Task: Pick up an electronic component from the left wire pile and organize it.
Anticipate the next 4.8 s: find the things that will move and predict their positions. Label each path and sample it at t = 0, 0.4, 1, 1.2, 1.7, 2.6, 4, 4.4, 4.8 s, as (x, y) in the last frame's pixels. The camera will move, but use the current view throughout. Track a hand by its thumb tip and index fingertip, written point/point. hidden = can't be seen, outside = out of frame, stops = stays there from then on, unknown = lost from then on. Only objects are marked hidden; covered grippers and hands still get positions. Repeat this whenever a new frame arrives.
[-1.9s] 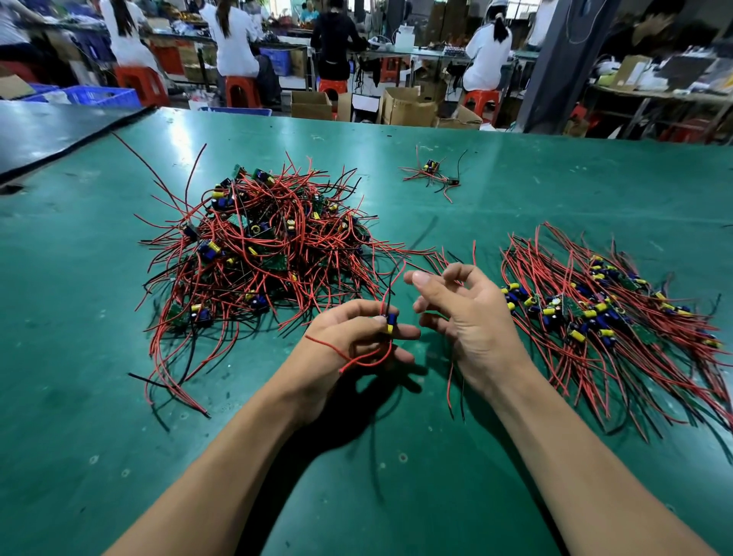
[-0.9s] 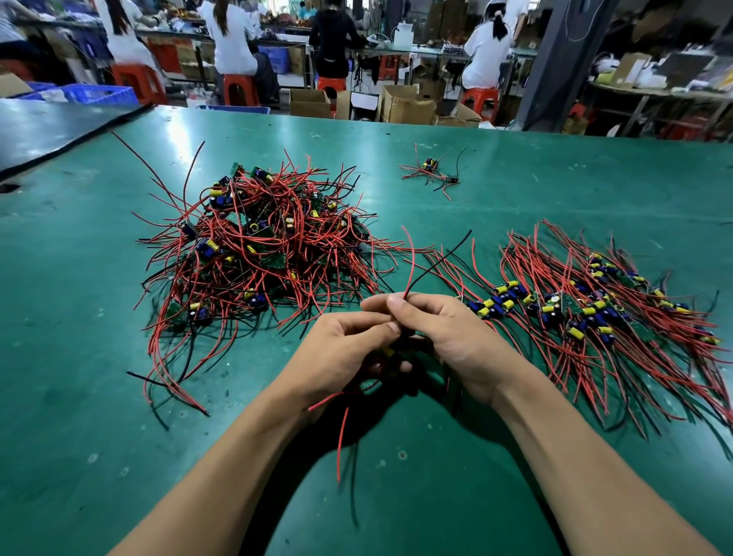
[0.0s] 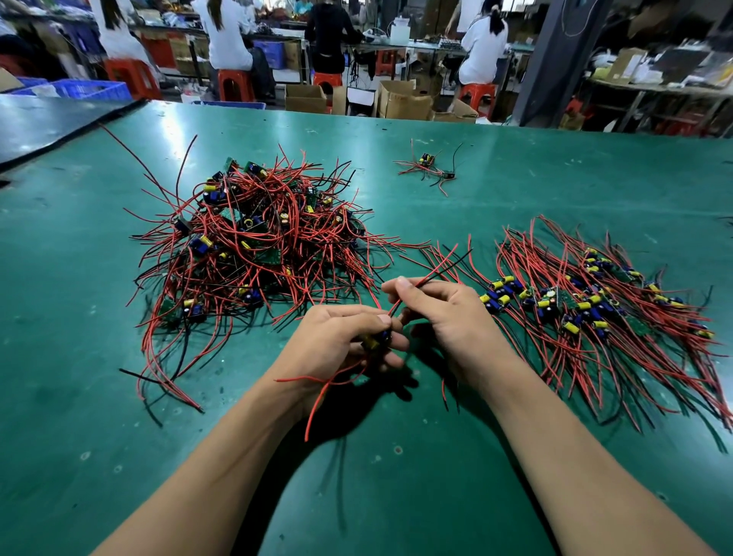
small circuit board with red and black wires: (378, 339) (370, 347) (369, 345) (370, 349) (373, 351) (360, 357) (360, 367) (358, 361) (352, 350)
left hand: (386, 323)/(399, 330) (384, 314)/(396, 325) (385, 315)/(394, 336) (391, 319)/(399, 340) (393, 322)/(403, 336) (387, 320)/(393, 332) (391, 318)/(398, 334) (380, 302)/(387, 309) (354, 288)/(371, 285)
right hand: (393, 281)/(381, 291) (385, 282)/(371, 305) (384, 277)/(369, 302) (410, 265)/(395, 288) (425, 256)/(419, 278) (405, 265)/(375, 297) (423, 256)/(390, 282) (411, 262)/(382, 301) (381, 325)/(372, 317)

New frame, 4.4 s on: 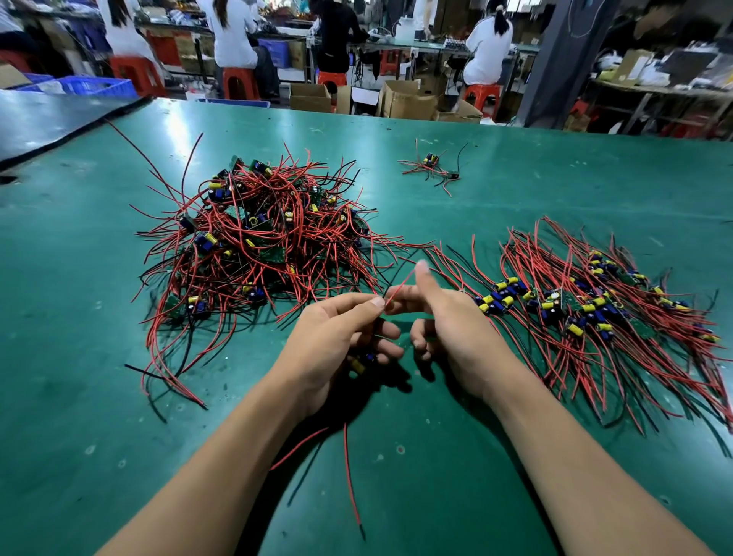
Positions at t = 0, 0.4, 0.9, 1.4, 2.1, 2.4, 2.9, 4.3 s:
small circuit board with red and black wires: (361, 360) (356, 349) (354, 335) (378, 292) (377, 284) (397, 285) (398, 310) (387, 336)
left hand: (383, 301)/(390, 308) (358, 286)/(375, 284) (351, 297)/(356, 263) (368, 289)/(373, 286) (375, 287)/(376, 282) (382, 304)/(390, 284) (393, 307)/(385, 299) (384, 305)/(404, 320)
right hand: (415, 262)/(385, 300) (385, 325)/(375, 316) (343, 359)/(348, 334) (378, 302)/(375, 302) (381, 288)/(379, 295) (403, 268)/(391, 292) (389, 286)/(381, 290) (376, 285)/(358, 309)

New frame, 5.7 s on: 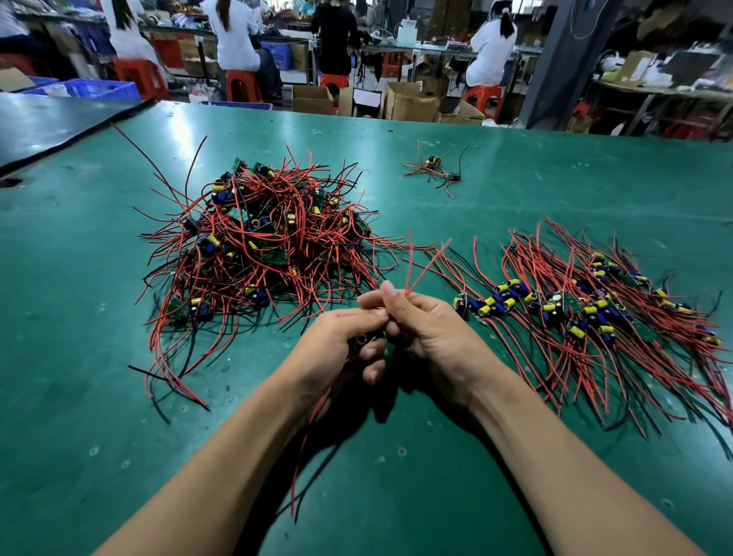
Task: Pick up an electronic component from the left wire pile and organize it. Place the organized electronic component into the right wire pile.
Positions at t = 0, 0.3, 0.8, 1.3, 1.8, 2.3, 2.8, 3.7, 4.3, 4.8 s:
small circuit board with red and black wires: (363, 340) (358, 344) (361, 339) (360, 339) (364, 348) (341, 352) (386, 339) hidden hidden hidden
left hand: (391, 312)/(395, 326) (390, 312)/(395, 324) (389, 309)/(387, 333) (383, 311)/(390, 334) (391, 318)/(402, 335) (377, 322)/(384, 338) (350, 274)/(393, 298) (381, 306)/(394, 320) (343, 293)/(347, 281) (347, 299)/(360, 293)
right hand: (374, 292)/(355, 306) (375, 298)/(356, 312) (390, 280)/(369, 291) (413, 269)/(388, 288) (410, 273)/(386, 297) (494, 257)/(473, 272) (373, 313)/(380, 302) (411, 293)/(419, 319) (431, 297)/(440, 295) (393, 302)/(396, 305)

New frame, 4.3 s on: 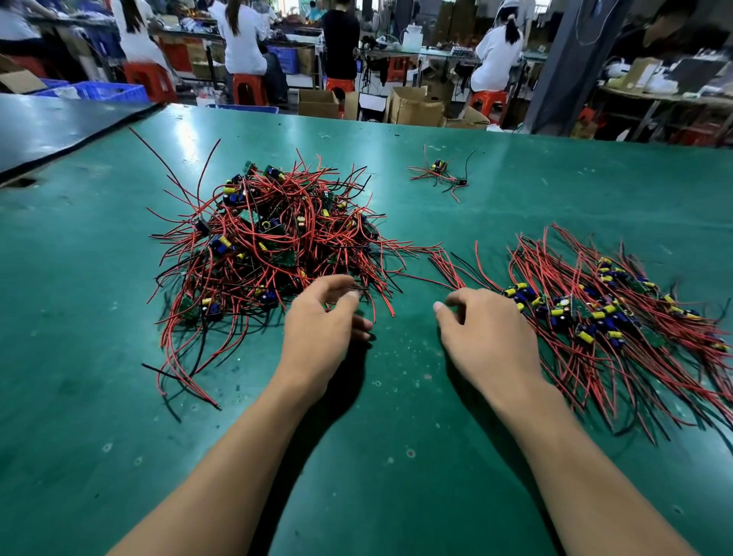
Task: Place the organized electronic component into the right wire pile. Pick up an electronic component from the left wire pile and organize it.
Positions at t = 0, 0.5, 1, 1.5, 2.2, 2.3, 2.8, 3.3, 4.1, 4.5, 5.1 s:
small circuit board with red and black wires: hidden hidden hidden (379, 245) (395, 307) (396, 313) (406, 308) (408, 341) (392, 350) (388, 348) (403, 369)
left hand: (353, 294)/(356, 283) (356, 301)/(369, 295) (348, 301)/(363, 297) (356, 283)/(373, 300) (387, 310)/(396, 310) (390, 316)/(401, 319) (391, 323)/(405, 306) (411, 326)/(414, 333) (406, 327)/(422, 334) (403, 322)/(415, 332) (424, 330)/(431, 348)
right hand: (440, 300)/(448, 298) (401, 305)/(405, 307) (366, 260)/(366, 271) (375, 310)/(381, 316) (397, 297)/(384, 311) (391, 313)/(380, 311) (420, 289)/(420, 285) (401, 304)/(398, 302) (396, 309)/(379, 311) (400, 294)/(386, 300) (439, 266)/(419, 296)

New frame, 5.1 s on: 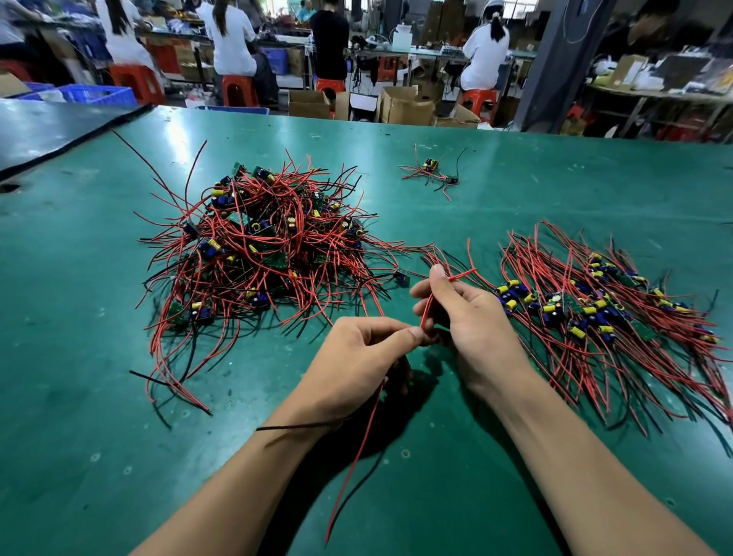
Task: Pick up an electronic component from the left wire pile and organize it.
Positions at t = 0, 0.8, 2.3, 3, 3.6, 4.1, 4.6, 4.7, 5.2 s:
small circuit board with red and black wires: (396, 369) (380, 359) (375, 360) (380, 361) (382, 365) (376, 350) (363, 321) (367, 313) (401, 315)
left hand: (416, 330)/(424, 347) (396, 316)/(415, 322) (397, 321)/(407, 335) (406, 327)/(413, 345) (409, 333)/(415, 351) (395, 319)/(403, 330) (358, 276)/(359, 286) (357, 275)/(358, 285) (391, 296)/(398, 314)
right hand: (431, 265)/(411, 295) (387, 298)/(371, 320) (391, 294)/(375, 311) (433, 266)/(421, 290) (454, 261)/(447, 296) (479, 248)/(428, 286) (354, 347)/(374, 340) (360, 325)/(378, 335) (398, 290)/(392, 318)

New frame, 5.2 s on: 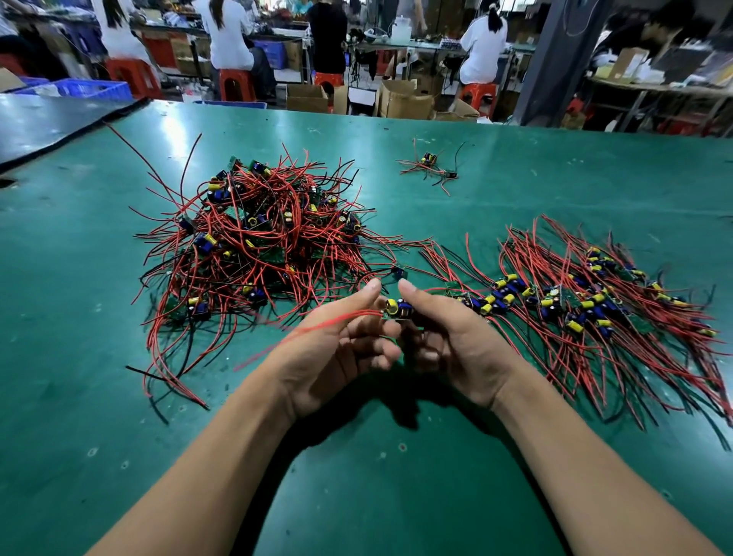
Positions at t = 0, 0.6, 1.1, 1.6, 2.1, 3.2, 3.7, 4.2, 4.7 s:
small circuit board with red and black wires: (399, 308) (412, 330) (410, 335) (399, 342) (397, 339) (392, 356) (380, 351) (383, 356) (389, 326)
left hand: (388, 290)/(395, 308) (410, 339)/(416, 323) (406, 332)/(406, 330) (395, 335)/(409, 329) (402, 318)/(408, 328) (404, 329)/(411, 347) (394, 314)/(405, 331) (405, 327)/(411, 347) (368, 273)/(401, 306)
right hand: (395, 283)/(389, 312) (401, 283)/(385, 295) (391, 294)/(398, 310) (401, 288)/(396, 298) (392, 297)/(381, 306) (446, 262)/(448, 294) (395, 281)/(375, 306) (455, 251)/(434, 275) (434, 251)/(419, 279)

